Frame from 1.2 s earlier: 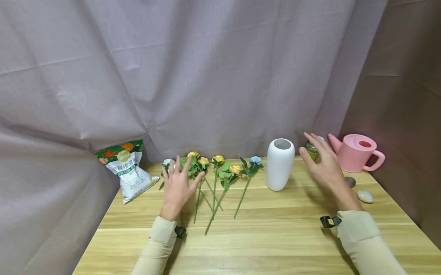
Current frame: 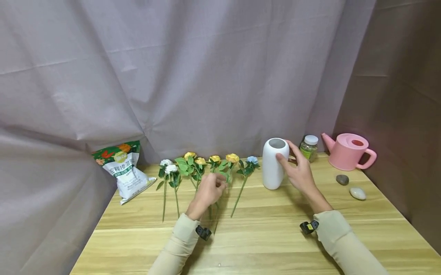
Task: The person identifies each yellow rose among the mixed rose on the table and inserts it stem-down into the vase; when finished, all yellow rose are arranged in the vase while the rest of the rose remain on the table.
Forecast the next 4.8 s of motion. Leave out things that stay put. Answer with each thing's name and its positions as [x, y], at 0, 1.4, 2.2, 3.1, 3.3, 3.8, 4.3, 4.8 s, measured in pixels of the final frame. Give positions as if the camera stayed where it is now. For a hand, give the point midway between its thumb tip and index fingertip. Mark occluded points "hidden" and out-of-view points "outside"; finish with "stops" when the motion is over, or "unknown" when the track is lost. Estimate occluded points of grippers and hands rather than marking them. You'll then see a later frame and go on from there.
yellow rose: [226, 176] [234, 113] [275, 129] [289, 136] stops
left hand: [234, 181] [247, 116] [282, 138] [258, 145] [240, 153] [211, 174] [212, 179] [213, 174]

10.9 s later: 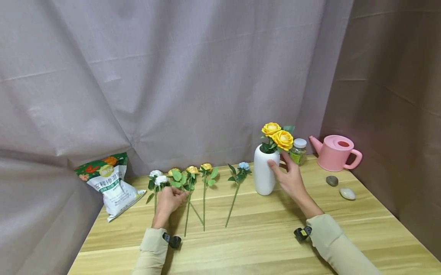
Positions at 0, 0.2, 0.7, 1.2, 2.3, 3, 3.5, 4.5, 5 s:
yellow rose: [181, 187] [184, 185] [185, 180] [184, 165] [213, 118] [228, 115] [240, 123] [254, 130] [261, 132]
left hand: [195, 194] [193, 193] [194, 184] [198, 171] [237, 130] [248, 122] [258, 133] [264, 137] [270, 141]

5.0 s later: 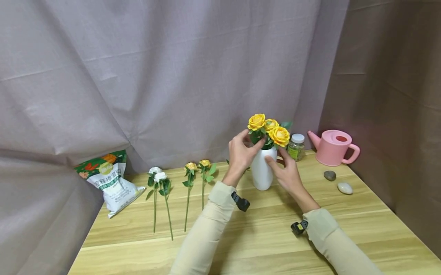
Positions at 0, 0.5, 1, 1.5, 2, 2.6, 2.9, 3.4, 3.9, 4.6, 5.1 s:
yellow rose: [203, 180] [203, 180] [203, 180] [203, 180] [203, 180] [203, 180] [203, 182] [204, 181] [208, 175] [208, 153] [213, 126]
left hand: [267, 137] [267, 139] [254, 146] [210, 171] [211, 185] [212, 190] [212, 193] [212, 188] [215, 186] [224, 166] [231, 139]

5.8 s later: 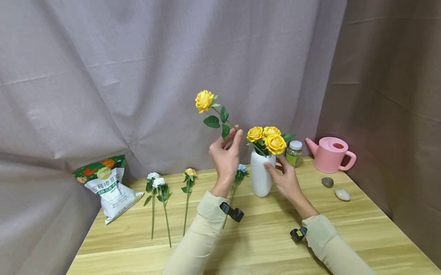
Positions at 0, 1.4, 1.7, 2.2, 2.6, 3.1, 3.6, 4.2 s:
yellow rose: [224, 120] [245, 142] [258, 140] [254, 139] stops
left hand: [246, 130] [263, 150] [264, 144] [261, 145] [262, 143] [254, 147] [208, 167] [192, 186]

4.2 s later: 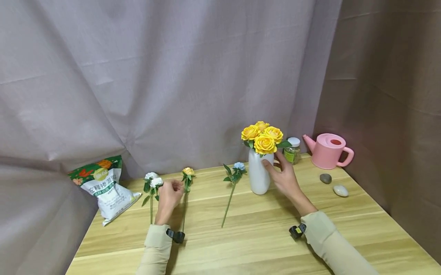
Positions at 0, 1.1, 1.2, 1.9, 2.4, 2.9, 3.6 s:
yellow rose: [186, 189] [191, 174] [191, 170] [209, 135] [217, 124] [237, 131] [248, 137]
left hand: [190, 185] [199, 174] [201, 170] [221, 138] [231, 127] [250, 139] [259, 144]

